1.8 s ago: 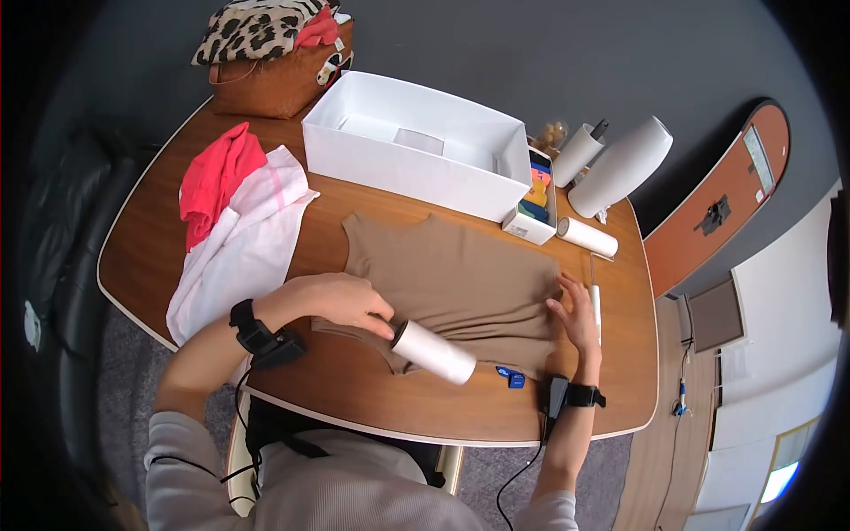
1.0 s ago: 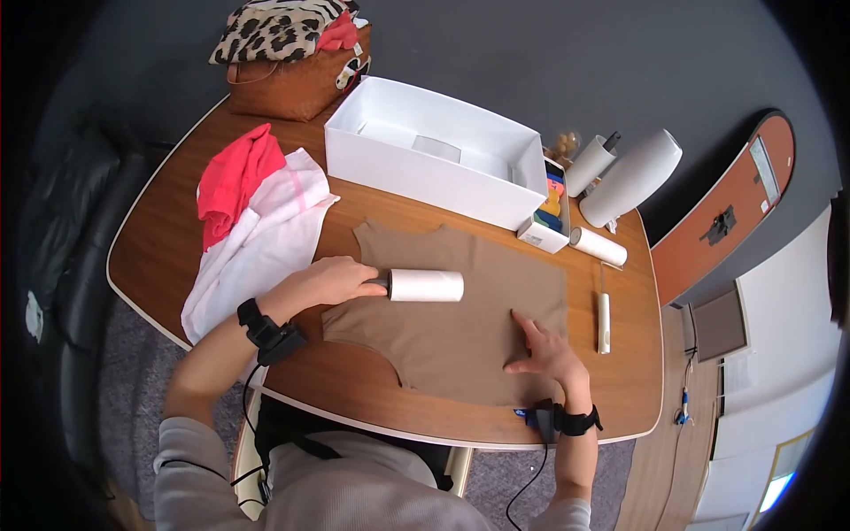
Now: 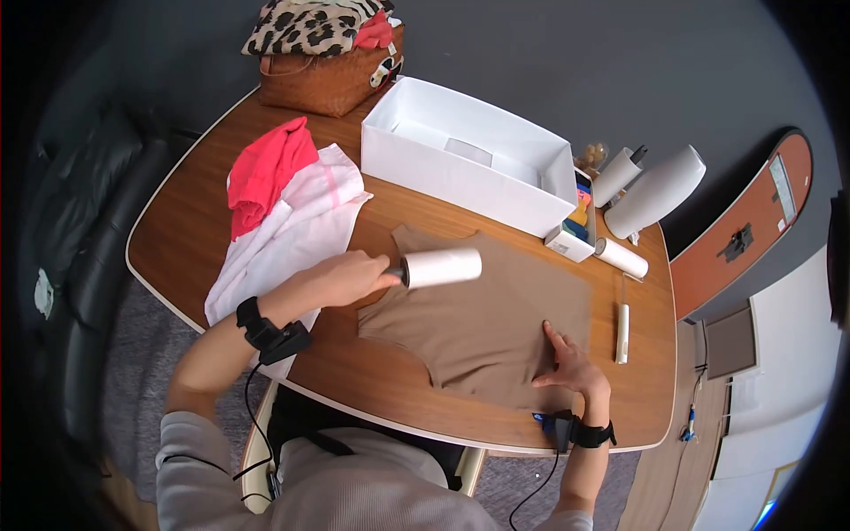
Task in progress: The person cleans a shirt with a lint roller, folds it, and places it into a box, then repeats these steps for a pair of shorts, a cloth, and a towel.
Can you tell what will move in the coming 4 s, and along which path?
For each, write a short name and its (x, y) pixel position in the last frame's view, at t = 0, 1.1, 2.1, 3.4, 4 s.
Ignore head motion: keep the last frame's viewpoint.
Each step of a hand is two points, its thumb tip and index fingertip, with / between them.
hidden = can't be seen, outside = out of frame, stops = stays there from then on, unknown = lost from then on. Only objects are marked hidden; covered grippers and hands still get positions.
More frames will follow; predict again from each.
white lint roller with gray handle: (434, 268) (412, 268) (386, 246) (477, 210) (475, 186)
left hand: (395, 280)/(373, 273) (376, 292)/(355, 287) (357, 279)/(337, 271) (426, 230)/(428, 211) (423, 212)/(428, 198)
right hand: (538, 387)/(550, 322) (540, 395)/(558, 330) (542, 393)/(561, 331) (597, 309)/(598, 303) (607, 294)/(605, 296)

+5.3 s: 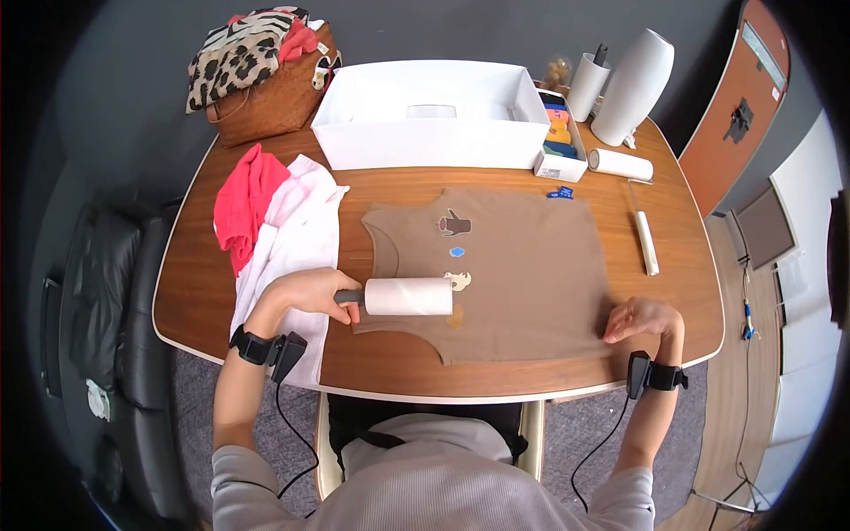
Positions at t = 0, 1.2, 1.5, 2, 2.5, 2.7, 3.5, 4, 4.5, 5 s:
white lint roller with gray handle: (401, 296) (460, 209) (446, 224) (394, 194) (456, 228) (422, 199) (450, 192) (473, 196) (511, 214) (535, 221)
left hand: (348, 320)/(353, 310) (429, 247)/(406, 242) (419, 258)/(397, 254) (383, 235)/(361, 236) (427, 257)/(403, 254) (404, 233)/(382, 235) (430, 221)/(407, 221) (450, 224)/(428, 224) (483, 237)/(460, 233) (504, 241)/(482, 236)
right hand: (609, 340)/(611, 336) (558, 271)/(574, 208) (538, 263)/(554, 214) (540, 256)/(556, 214) unknown

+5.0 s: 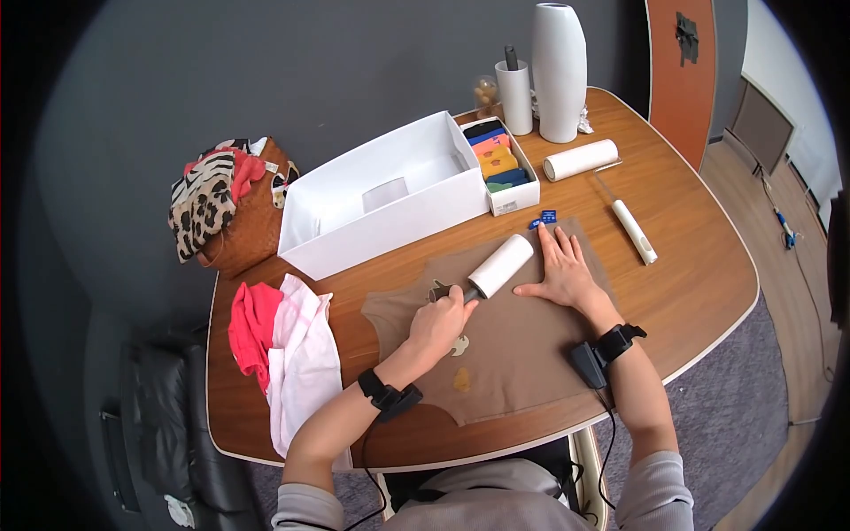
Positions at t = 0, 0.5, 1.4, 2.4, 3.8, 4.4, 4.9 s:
white lint roller with gray handle: (497, 269) (440, 249) (395, 299) (396, 318) (401, 328) (389, 333) (370, 312)
brown sleeveless shirt: (494, 324) (494, 324) (494, 324) (494, 324) (507, 315) (507, 326) (515, 318)
left hand: (472, 302)/(451, 304) (424, 289)/(403, 294) (381, 339)/(362, 346) (383, 356)/(365, 361) (384, 365)/(366, 368) (378, 375)/(359, 377) (369, 350)/(352, 356)

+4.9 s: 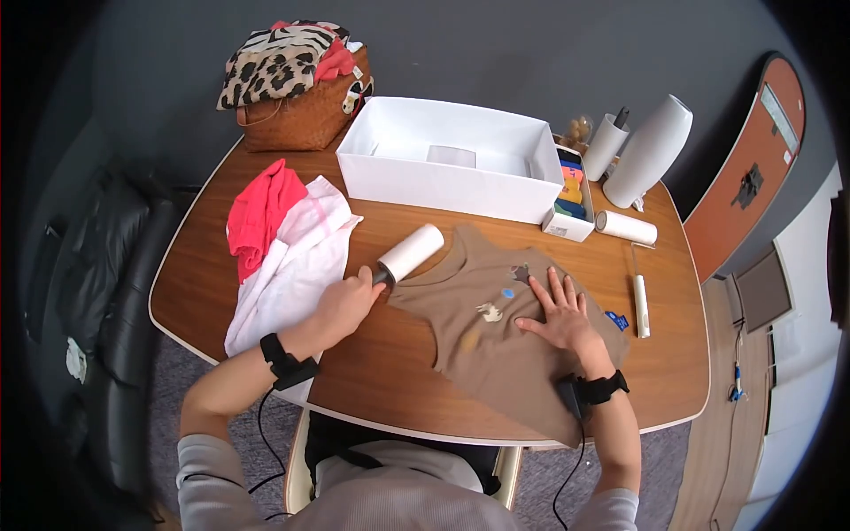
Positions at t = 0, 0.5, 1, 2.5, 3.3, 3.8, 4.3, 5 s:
white lint roller with gray handle: (406, 255) (454, 291) (494, 308) (519, 335) (475, 291) (468, 266) (427, 236) (464, 240)
brown sleeveless shirt: (518, 327) (523, 330) (528, 333) (529, 340) (489, 340) stops
left hand: (385, 291)/(364, 289) (423, 317)/(401, 313) (456, 332)/(431, 325) (473, 369)/(461, 339) (429, 325)/(420, 292) (434, 295)/(415, 283) (408, 265)/(387, 264) (434, 270)/(412, 263)

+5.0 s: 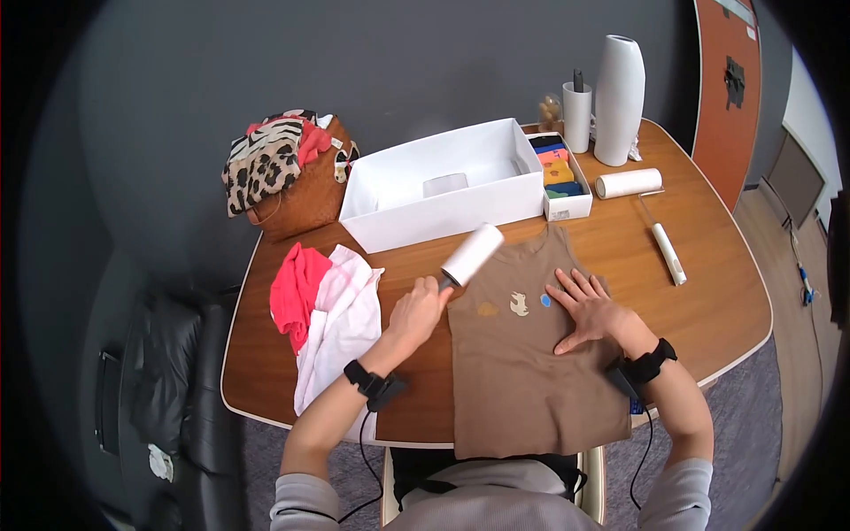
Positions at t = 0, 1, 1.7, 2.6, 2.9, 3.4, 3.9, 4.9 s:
white lint roller with gray handle: (469, 258) (486, 299) (519, 359) (463, 287) (514, 284) (480, 264) (540, 276) (530, 284)
brown sleeveless shirt: (531, 345) (548, 344) (553, 343) (507, 339) stops
left hand: (451, 293)/(431, 294) (462, 330)/(442, 327) (483, 406)/(458, 382) (440, 343)/(421, 314) (488, 313)/(468, 315) (471, 297)/(452, 300) (523, 304)/(504, 305) (509, 314)/(490, 317)

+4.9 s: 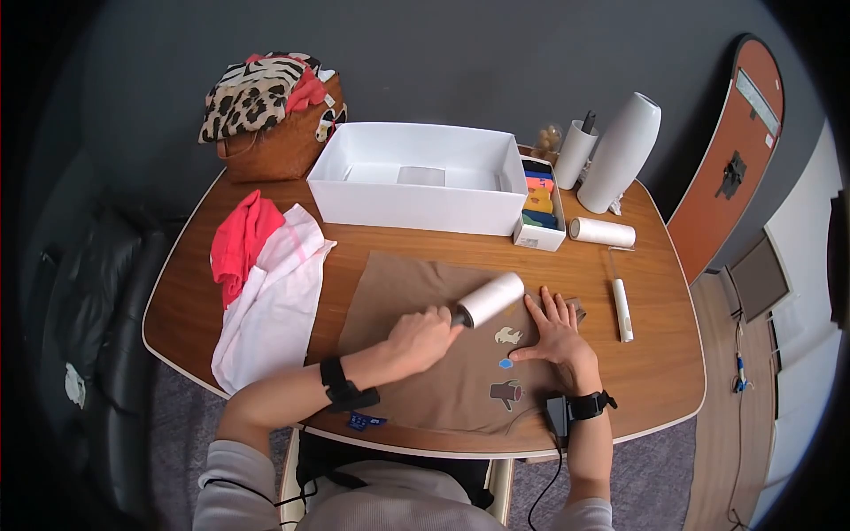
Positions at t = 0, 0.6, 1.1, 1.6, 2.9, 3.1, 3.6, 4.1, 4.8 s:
white lint roller with gray handle: (485, 303) (420, 274) (370, 263) (396, 282) (418, 292) (472, 340) (377, 266) (457, 354) (378, 273)
left hand: (456, 326)/(435, 324) (394, 305)/(372, 308) (355, 295)/(337, 301) (374, 312)/(355, 315) (392, 326)/(371, 326) (438, 365)/(417, 361) (360, 297)/(342, 302) (422, 378)/(401, 370) (359, 310)/(339, 313)

